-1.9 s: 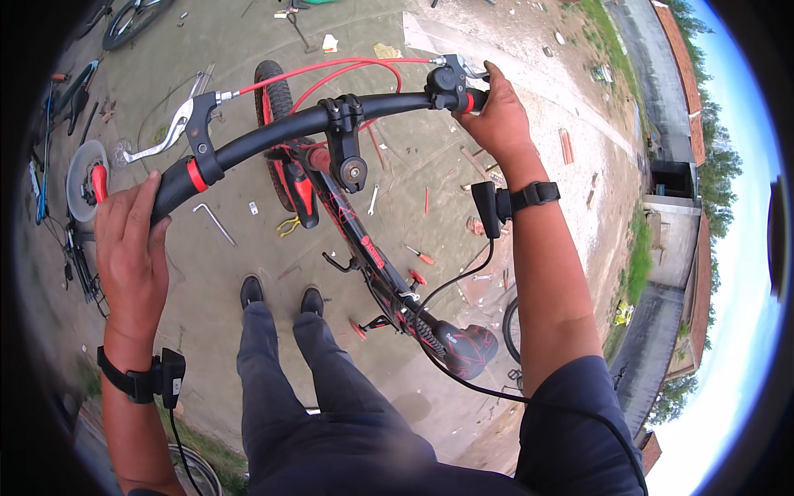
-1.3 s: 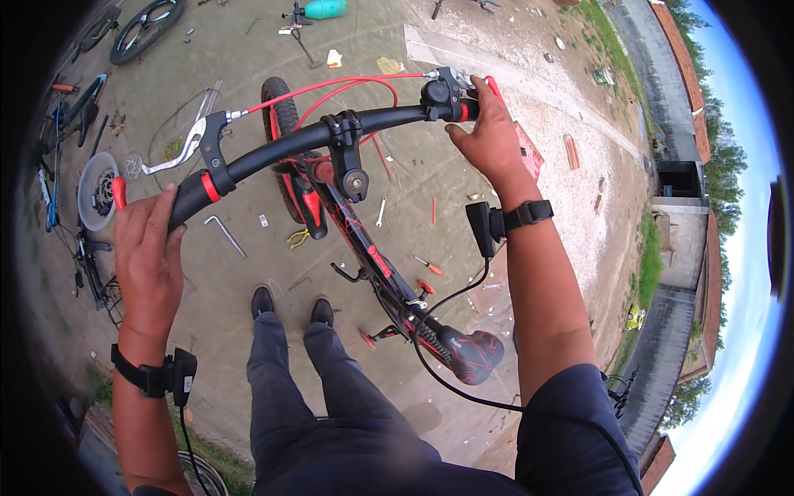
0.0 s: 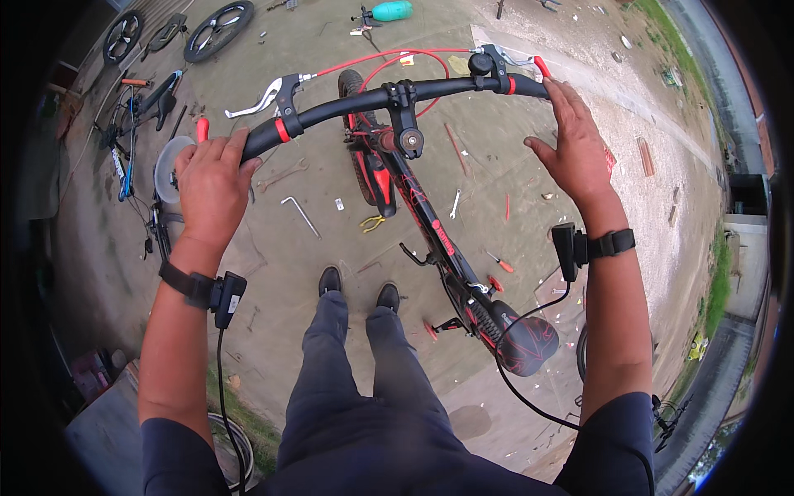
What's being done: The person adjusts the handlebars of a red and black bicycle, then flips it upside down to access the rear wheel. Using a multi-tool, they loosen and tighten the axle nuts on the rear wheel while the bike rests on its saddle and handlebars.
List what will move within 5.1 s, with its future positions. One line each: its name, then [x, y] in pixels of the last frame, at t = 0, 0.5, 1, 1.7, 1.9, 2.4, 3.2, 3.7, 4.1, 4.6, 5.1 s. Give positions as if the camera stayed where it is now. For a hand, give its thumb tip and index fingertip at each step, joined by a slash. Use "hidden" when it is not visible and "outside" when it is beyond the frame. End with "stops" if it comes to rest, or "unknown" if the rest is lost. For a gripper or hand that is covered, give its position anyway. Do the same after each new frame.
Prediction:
red and black bicycle: [440, 236] [411, 216] stops
left hand: [250, 163]/[242, 130] [253, 168]/[247, 132] [258, 167]/[249, 132] [258, 171]/[250, 134] [258, 171]/[251, 134] [259, 170]/[252, 134] [260, 172]/[251, 135] [259, 174]/[252, 135] [260, 143]/[259, 90] [263, 146]/[261, 101] [256, 149]/[259, 96]
right hand: [534, 138]/[547, 80] [527, 100]/[517, 53] [532, 96]/[526, 65] [528, 95]/[524, 49] [529, 94]/[526, 51] [532, 97]/[531, 69] [529, 94]/[527, 51] [528, 98]/[530, 68] stops

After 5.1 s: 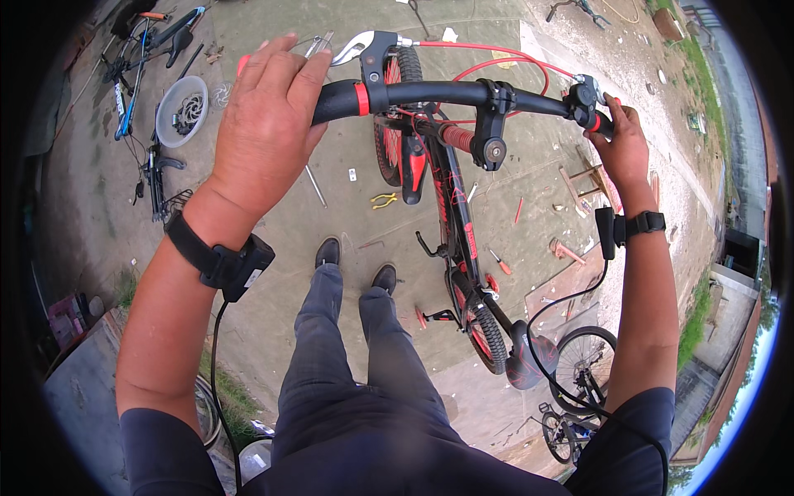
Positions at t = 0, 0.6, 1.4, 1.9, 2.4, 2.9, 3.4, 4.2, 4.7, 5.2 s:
red and black bicycle: [462, 229] [463, 229] [468, 231] [470, 241] [477, 246] [465, 237] [467, 236] [461, 236] [478, 249] [462, 256]
left hand: [303, 116]/[331, 52] [303, 116]/[331, 50] [291, 120]/[318, 56] [297, 118]/[314, 57] [374, 83]/[387, 33] [536, 65]/[520, 65] [541, 76]/[534, 76] [597, 50]/[595, 34] [517, 342]/[528, 321] [493, 295]/[500, 265]
right hand: [593, 133]/[604, 95] [591, 135]/[602, 104] [584, 129]/[609, 88] [561, 304]/[584, 279] [497, 345]/[529, 325] [489, 346]/[525, 325] [486, 348]/[525, 324] [487, 341]/[526, 318] [498, 346]/[533, 322] [494, 452]/[507, 444]

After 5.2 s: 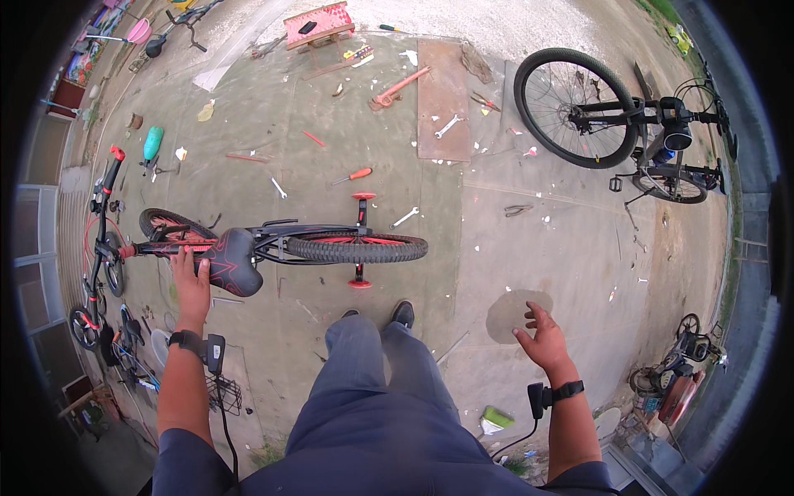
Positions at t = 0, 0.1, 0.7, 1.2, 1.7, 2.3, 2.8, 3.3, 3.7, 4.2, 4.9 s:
red and black bicycle: [242, 246] [240, 245] [232, 248] [230, 246] [230, 246] [230, 246] [230, 246] [230, 246] [220, 253] [240, 214] [285, 178]
left hand: [204, 263]/[188, 248] [203, 264]/[188, 251] [225, 292]/[207, 287] [339, 311]/[321, 324] [379, 228]/[373, 251] [399, 138]/[406, 167] [429, 123]/[445, 147] [436, 152]/[451, 166] [330, 216]/[347, 215] [306, 184]/[287, 182] [298, 88]/[285, 83]
right hand: [516, 333]/[530, 303] [536, 330]/[550, 300] [553, 178]/[544, 151] [517, 74]/[500, 62] [378, 23]/[362, 24] [298, 14]/[287, 24] [247, 39]/[234, 55] [204, 269]/[190, 290] [218, 276]/[212, 278] [215, 163]/[220, 186] [241, 152]/[242, 163]

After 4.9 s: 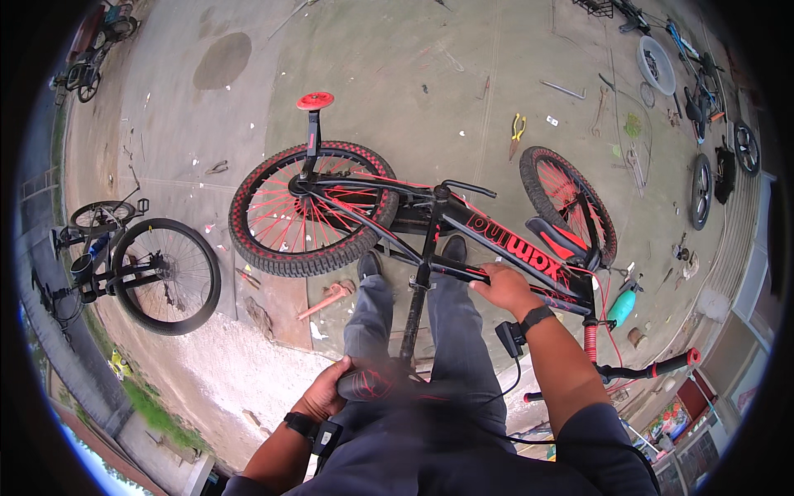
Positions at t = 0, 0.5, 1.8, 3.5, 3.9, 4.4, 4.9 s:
red and black bicycle: [440, 229] [445, 243] [442, 245] [457, 208] [475, 197] [462, 209] [440, 240]
left hand: [347, 355]/[371, 364] [351, 271]/[358, 277] [337, 209]/[345, 211] [340, 335]/[336, 292] [313, 274]/[319, 229] [331, 334]/[333, 288] [372, 391]/[376, 387]
right hand: [473, 288]/[480, 270] [472, 297]/[482, 285] [547, 262]/[548, 261] [514, 256]/[527, 231] [516, 226]/[525, 202] [512, 253]/[525, 227] [482, 315]/[487, 298]

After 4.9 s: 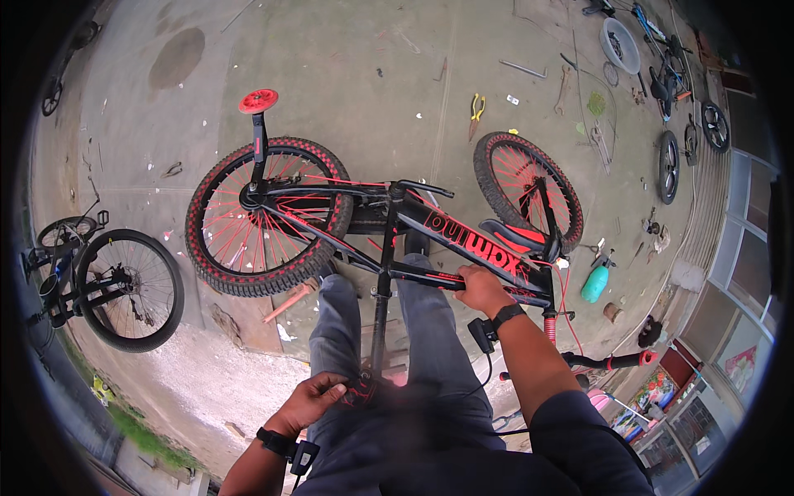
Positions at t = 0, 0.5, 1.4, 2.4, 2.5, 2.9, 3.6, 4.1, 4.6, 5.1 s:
red and black bicycle: [403, 221] [405, 232] [394, 236] [397, 202] [396, 201] [398, 202] [385, 185] [381, 190] [400, 214] [397, 249]
left hand: [343, 389]/[347, 383] [288, 213]/[288, 215] [259, 203]/[269, 210] [275, 203]/[274, 211] [273, 204]/[273, 213] [265, 212]/[271, 221] [259, 224]/[265, 235] [255, 239]/[260, 247] [268, 251]/[271, 236] [284, 274]/[288, 267]
right hand: [456, 295]/[460, 276] [503, 248]/[507, 241] [539, 210]/[544, 217] [568, 228]/[568, 236] [572, 230]/[571, 239] [581, 247]/[578, 253] [566, 267]/[560, 271] [558, 277]/[553, 279] [555, 266]/[552, 266] [549, 264]/[551, 260]

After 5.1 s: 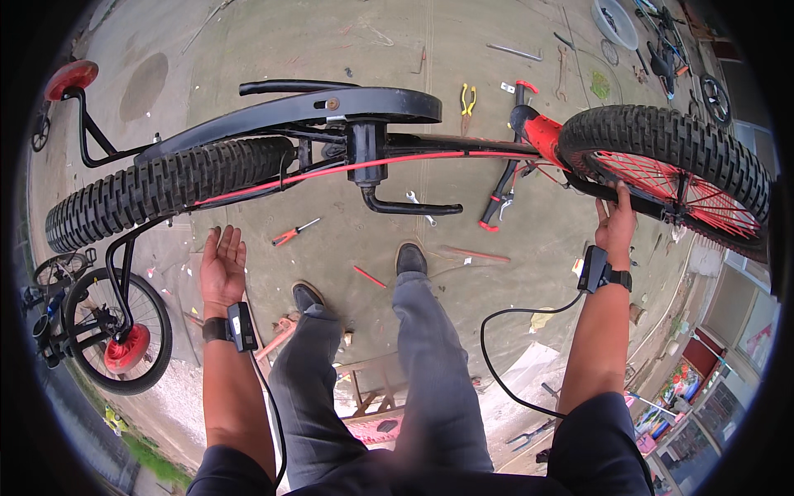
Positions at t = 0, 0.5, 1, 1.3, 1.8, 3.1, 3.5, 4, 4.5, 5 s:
red and black bicycle: [385, 149] [301, 162] stops
folding stool with red woven seat: [375, 418] [375, 418] [375, 418] [375, 418] [375, 418] [375, 418] [375, 418] [348, 424] [355, 425] hidden
black phone: [386, 425] [386, 425] [386, 425] [386, 425] [386, 425] [416, 415] [411, 420] [402, 393] [390, 352] [385, 292]
left hand: [210, 232]/[220, 225] [243, 324]/[249, 320] [288, 416]/[291, 411] [320, 431]/[324, 427] [335, 435]/[340, 428] [404, 420]/[409, 417] [401, 418]/[411, 417] [387, 408]/[389, 406] [368, 429]/[364, 425] [370, 427]/[366, 421]
right hand: [621, 185]/[620, 183] [620, 193]/[617, 193] [454, 274]/[464, 259] [378, 298]/[387, 284] [374, 295]/[381, 283] [321, 273]/[330, 260] [320, 269]/[329, 257] [380, 369]/[402, 352] [373, 343]/[381, 340] [367, 282]/[369, 282]

